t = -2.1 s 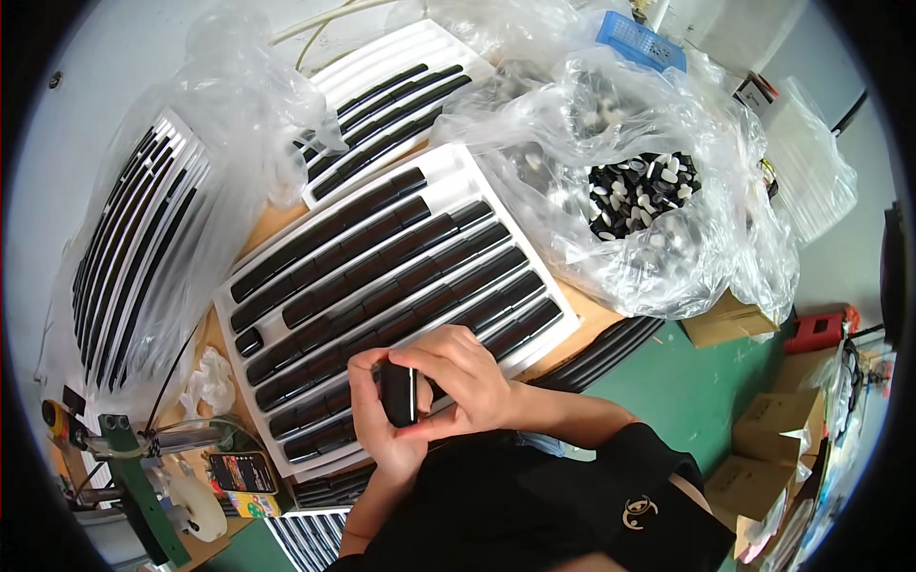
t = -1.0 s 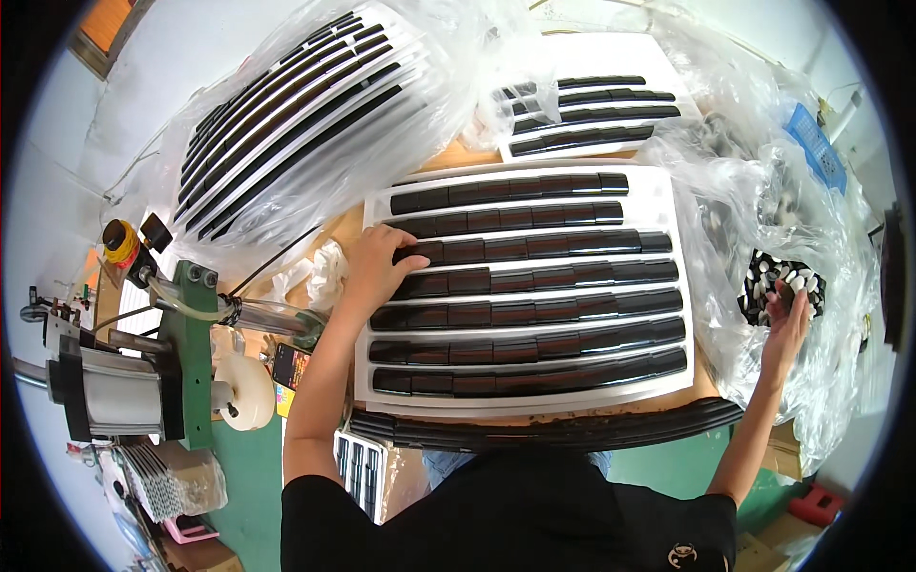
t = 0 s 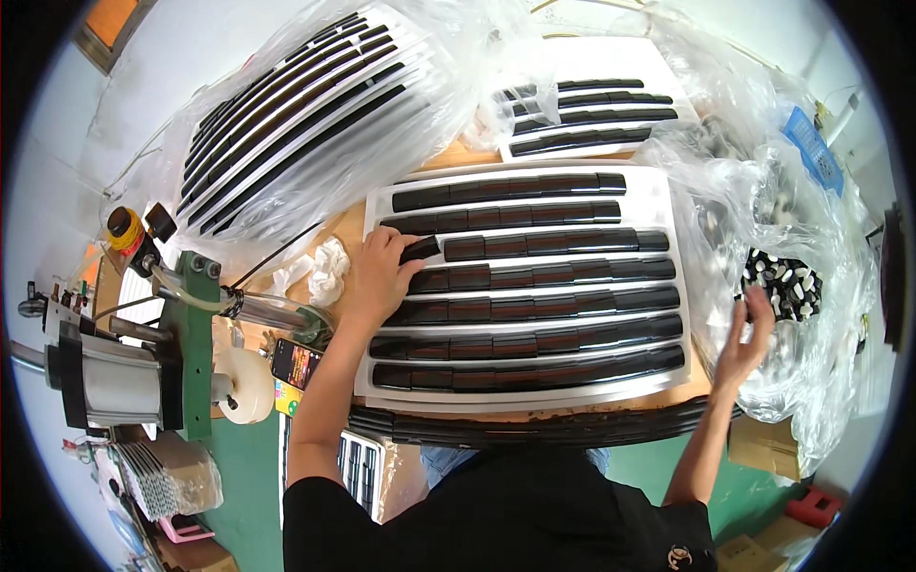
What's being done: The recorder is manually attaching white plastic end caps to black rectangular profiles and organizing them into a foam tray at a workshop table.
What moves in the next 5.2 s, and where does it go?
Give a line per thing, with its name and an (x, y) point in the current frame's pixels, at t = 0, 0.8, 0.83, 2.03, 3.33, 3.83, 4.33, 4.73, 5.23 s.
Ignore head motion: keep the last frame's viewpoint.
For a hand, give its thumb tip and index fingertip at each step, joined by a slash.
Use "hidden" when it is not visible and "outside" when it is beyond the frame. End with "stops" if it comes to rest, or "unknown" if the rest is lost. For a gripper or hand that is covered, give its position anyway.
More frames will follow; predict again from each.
glossy black rectangular shell: (419, 249) (561, 366) (563, 367) (424, 247) stops
glossy black rectangular shell: (391, 254) (391, 254) (391, 254) hidden (554, 356) (568, 359) (566, 363) (570, 360) (575, 362)
black and white end cap insert: hidden hidden hidden hidden (588, 330) (573, 345) (570, 348) (571, 341) hidden
left hand: (423, 261)/(416, 240) (549, 352)/(574, 306) (543, 354)/(578, 315) (434, 250)/(430, 238) (569, 367)/(559, 306) (560, 367)/(564, 314) (552, 359)/(564, 322) (546, 351)/(559, 321) (544, 346)/(550, 325)
right hand: (741, 305)/(751, 289) (527, 383)/(569, 321) (528, 384)/(570, 325) (791, 293)/(792, 291) (605, 328)/(605, 306) (586, 352)/(581, 334) (581, 357)/(577, 340) (547, 402)/(584, 325) (537, 408)/(576, 332)

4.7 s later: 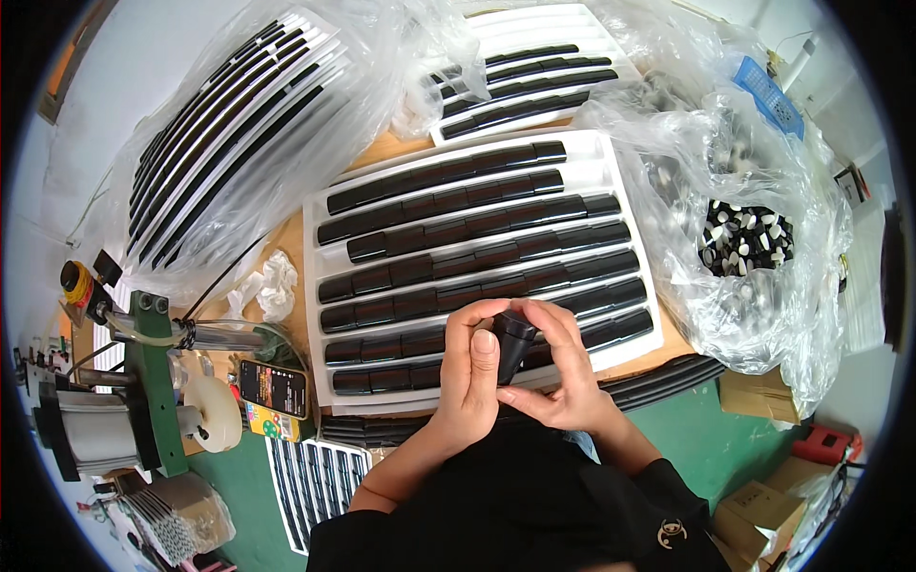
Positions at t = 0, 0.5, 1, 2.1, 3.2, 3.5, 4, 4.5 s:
glossy black rectangular shell: (511, 347) (508, 349) (315, 256) (335, 259) stops
glossy black rectangular shell: (547, 182) (547, 182) (547, 182) (539, 175) (567, 333) (562, 335) (560, 334) (544, 336)
black and white end cap insert: hidden hidden hidden (741, 295) (572, 317) (567, 322) (564, 322) hidden
left hand: (487, 340)/(500, 305) (486, 334)/(493, 310) (324, 261)/(315, 242) (543, 182)/(554, 178) (563, 343)/(563, 287) (552, 342)/(556, 290) (547, 341)/(556, 293) (526, 332)/(541, 298)
right hand: (503, 391)/(525, 306) (493, 398)/(519, 315) (709, 255)/(719, 245) (755, 295)/(744, 279) (586, 324)/(576, 299) (585, 328)/(571, 304) (584, 329)/(571, 307) (545, 359)/(555, 304)

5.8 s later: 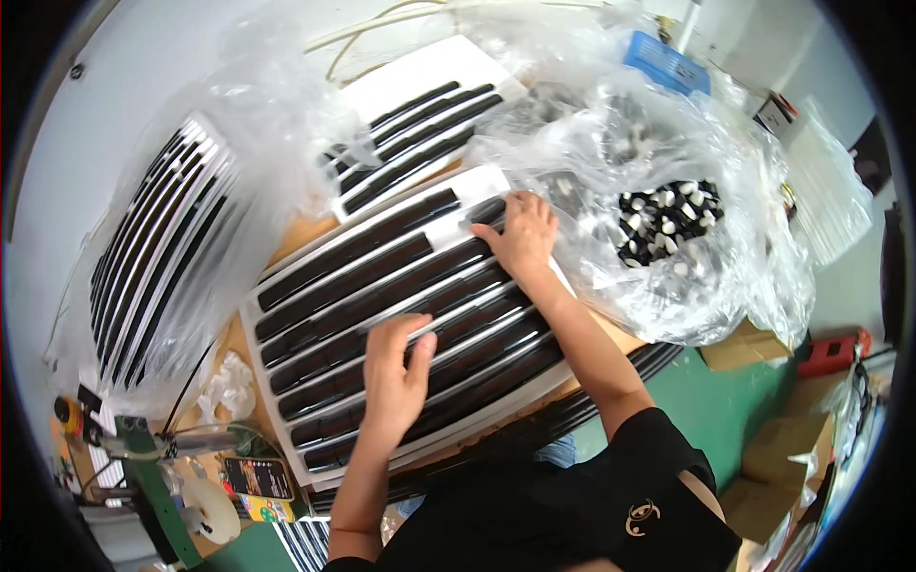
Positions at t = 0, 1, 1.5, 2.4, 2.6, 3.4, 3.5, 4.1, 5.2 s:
glossy black rectangular shell: (414, 247) (425, 296) (491, 379) (501, 387) (495, 386) (488, 388) (486, 385) (476, 394) (447, 235)
black and white end cap insert: hidden hidden (537, 346) (511, 377) (507, 374) (494, 374) (491, 371) (483, 370) hidden
left hand: (426, 336)/(423, 320) (440, 306)/(428, 282) (507, 385)/(504, 335) (488, 383)/(503, 353) (483, 378)/(496, 352) (475, 382)/(484, 354) (472, 377)/(482, 347) (450, 395)/(463, 350) (397, 270)/(401, 263)
right hand: (477, 227)/(510, 196) (662, 232)/(678, 228) (553, 367)/(567, 351) (520, 380)/(521, 377) (515, 376)/(514, 376) (500, 384)/(503, 376) (496, 391)/(498, 368) (478, 422)/(492, 362) (480, 242)/(489, 210)

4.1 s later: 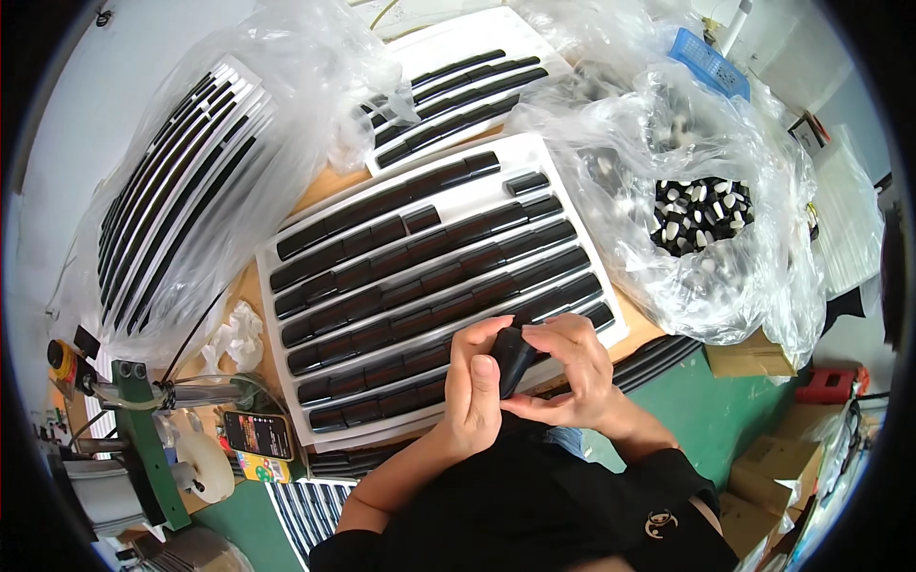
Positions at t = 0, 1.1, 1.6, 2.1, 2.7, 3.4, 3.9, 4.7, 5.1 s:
glossy black rectangular shell: (511, 360) (487, 196) stops
glossy black rectangular shell: (421, 219) (417, 213) (443, 258) (498, 356) (495, 368) (492, 379) (496, 319) (450, 208) (453, 210)
black and white end cap insert: hidden hidden hidden (530, 317) (504, 355) (496, 359) hidden hidden hidden
left hand: (484, 359)/(499, 314) (428, 229)/(432, 222) (428, 240)/(438, 229) (519, 372)/(503, 322) (498, 384)/(488, 325) (481, 388)/(486, 338) (496, 332)/(490, 286) (452, 212)/(448, 201) (415, 211)/(417, 205)
right hand: (504, 392)/(531, 328) (517, 209)/(530, 177) (671, 224)/(680, 214) (532, 338)/(555, 314) (524, 362)/(512, 352) (486, 429)/(505, 355) (500, 359)/(527, 282) (708, 215)/(719, 208) (719, 206)/(722, 204)

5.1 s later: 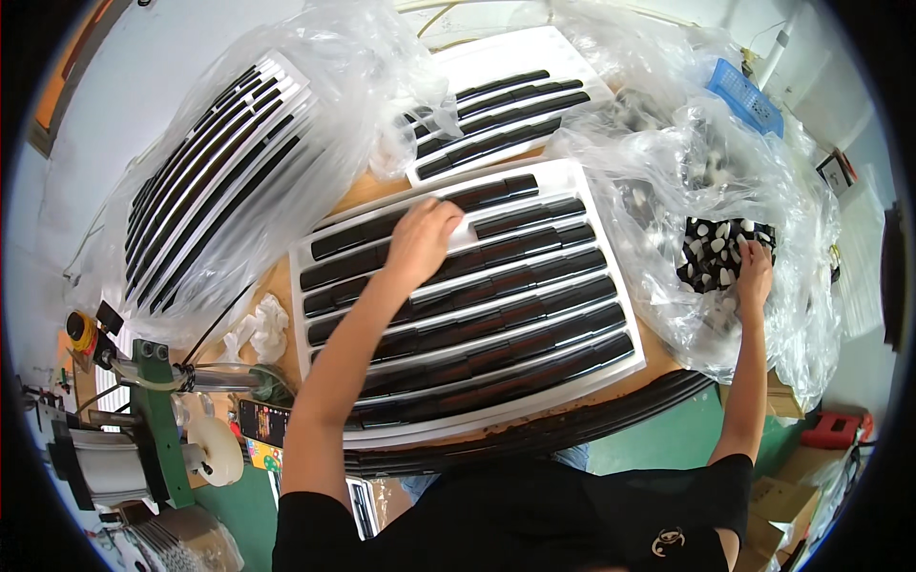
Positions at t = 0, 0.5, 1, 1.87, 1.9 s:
glossy black rectangular shell: (424, 242) (424, 242) (500, 374) (505, 389) (505, 389)
black and white end cap insert: hidden (722, 263) (521, 340) (515, 375) (514, 376)
left hand: (454, 225)/(457, 218) (436, 256)/(430, 236) (522, 385)/(517, 350) (504, 388)/(505, 346) (503, 388)/(504, 346)
right hand: (746, 245)/(749, 243) (737, 269)/(722, 256) (536, 358)/(547, 348) (524, 385)/(526, 371) (523, 386)/(524, 372)

